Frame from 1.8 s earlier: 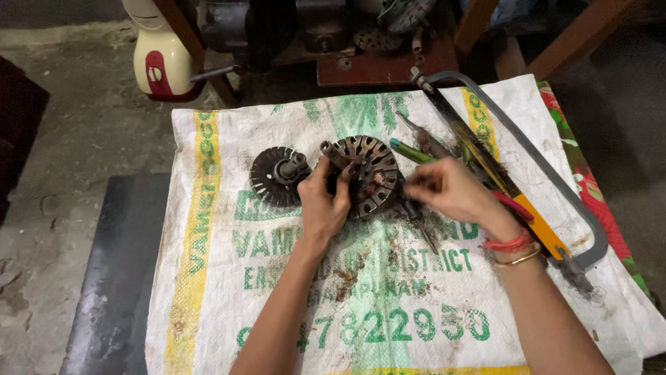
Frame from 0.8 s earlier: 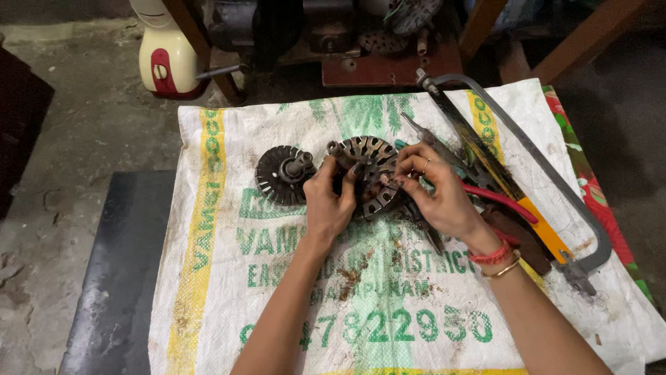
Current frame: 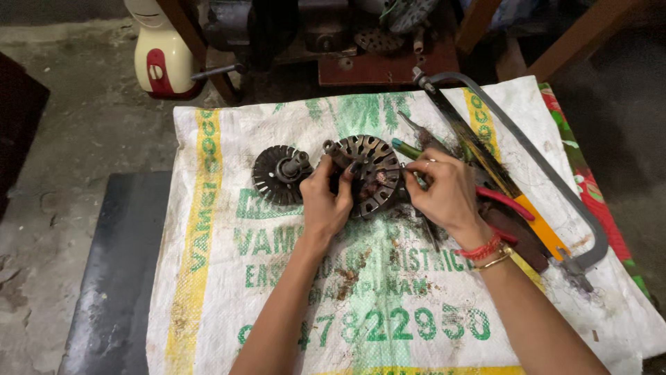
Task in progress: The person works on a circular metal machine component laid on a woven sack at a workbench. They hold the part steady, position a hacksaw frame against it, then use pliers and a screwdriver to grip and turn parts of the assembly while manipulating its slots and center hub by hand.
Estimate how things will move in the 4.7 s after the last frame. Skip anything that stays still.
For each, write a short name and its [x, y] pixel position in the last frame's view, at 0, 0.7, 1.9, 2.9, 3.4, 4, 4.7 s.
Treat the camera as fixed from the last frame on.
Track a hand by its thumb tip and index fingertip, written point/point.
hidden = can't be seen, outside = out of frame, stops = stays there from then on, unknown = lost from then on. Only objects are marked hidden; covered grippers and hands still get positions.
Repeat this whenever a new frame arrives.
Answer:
right hand: [409, 174]/[408, 169] [431, 161]/[423, 162] [419, 174]/[411, 171] [404, 177]/[406, 175] [410, 187]/[411, 191] [398, 201]/[420, 202] [402, 203]/[404, 196]

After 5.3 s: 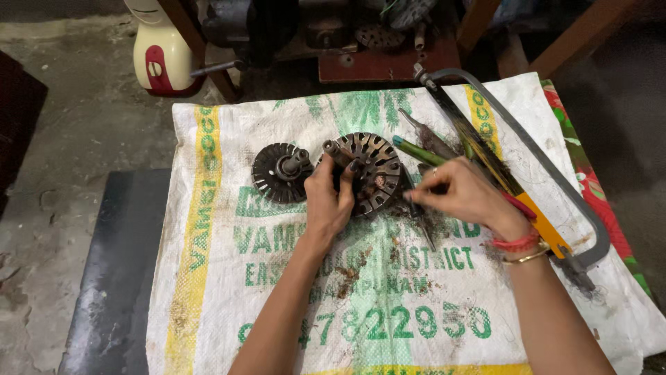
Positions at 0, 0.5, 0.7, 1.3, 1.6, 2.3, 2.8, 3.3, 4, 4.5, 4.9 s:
right hand: [411, 202]/[415, 202] [406, 194]/[406, 195] [407, 175]/[411, 172] [405, 191]/[401, 183] [407, 185]/[406, 186] [404, 179]/[412, 194] [411, 186]/[405, 179] [402, 195]/[400, 175] [400, 199]/[399, 204] [404, 190]/[405, 201] [416, 177]/[413, 176]

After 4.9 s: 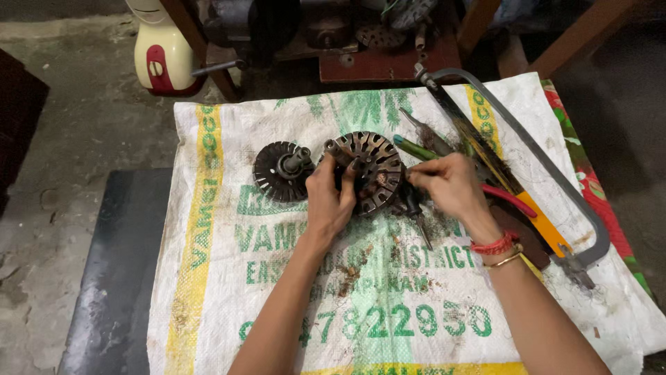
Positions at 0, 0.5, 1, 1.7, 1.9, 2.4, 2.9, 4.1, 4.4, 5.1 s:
red-handled pliers: [493, 194] [493, 194] [493, 194] [493, 194] [493, 194] [463, 191] [456, 174] [393, 191] [395, 192] [434, 186]
right hand: [414, 177]/[411, 176] [485, 125]/[481, 121] [412, 182]/[408, 170] [409, 189]/[407, 185] [412, 178]/[412, 171] [444, 196]/[464, 165] [448, 176]/[451, 166] [393, 189]/[402, 166] [392, 226]/[400, 164] [449, 214]/[442, 171]

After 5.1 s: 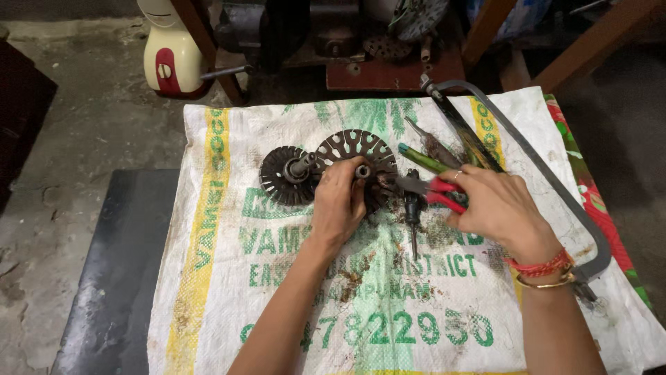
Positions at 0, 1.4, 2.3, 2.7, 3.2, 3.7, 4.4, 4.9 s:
red-handled pliers: [437, 192] [454, 180] [373, 147] [378, 154] [444, 159] [419, 158] [414, 164] [425, 171]
right hand: [451, 222]/[445, 179] [448, 162]/[456, 162] [365, 164]/[370, 125] [367, 168]/[385, 115] [497, 146]/[500, 127] [465, 159]/[472, 89] [450, 174]/[461, 95] [485, 140]/[480, 139]

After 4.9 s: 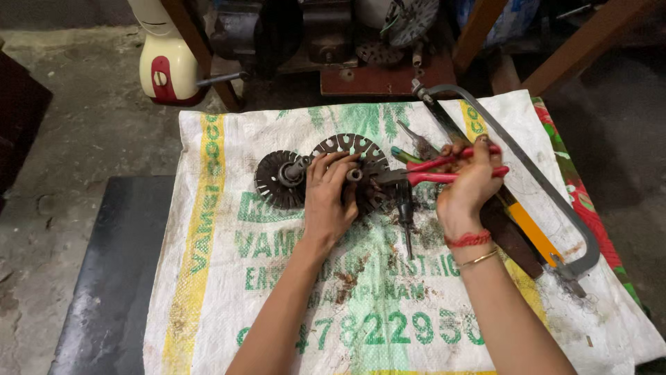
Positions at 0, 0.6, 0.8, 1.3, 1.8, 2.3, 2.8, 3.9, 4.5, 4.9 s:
red-handled pliers: [421, 173] [458, 157] [430, 164] [416, 166] [420, 170] [423, 163] [433, 174] [415, 175] [413, 180] [420, 178]
right hand: [480, 141]/[475, 140] [536, 142]/[520, 141] [496, 135]/[493, 124] [466, 159]/[482, 88] [476, 139]/[466, 140] [492, 131]/[477, 128] [484, 157]/[469, 115] [458, 174]/[482, 103] [435, 157]/[452, 145] [473, 145]/[462, 158]

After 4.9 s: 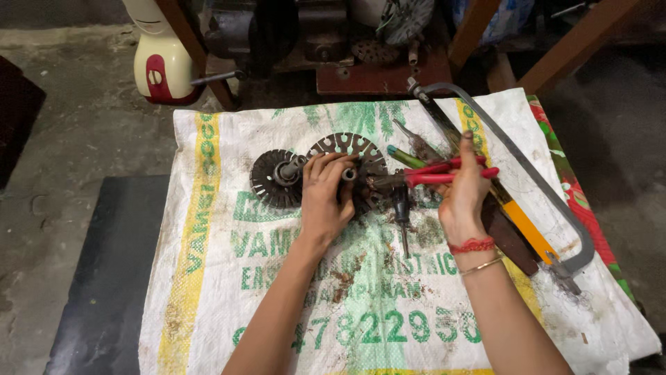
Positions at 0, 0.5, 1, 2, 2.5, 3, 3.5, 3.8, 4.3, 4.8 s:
red-handled pliers: [417, 176] [426, 175] [413, 172] [408, 176] [416, 175] [416, 166] [430, 161] [413, 171] [405, 176] [413, 172]
right hand: [470, 143]/[459, 156] [477, 153]/[479, 135] [457, 169]/[477, 107] [420, 156]/[438, 144] [463, 149]/[452, 155] [471, 145]/[463, 142] [492, 145]/[494, 102] [458, 157]/[472, 99] [415, 167]/[438, 139] [447, 146]/[457, 145]

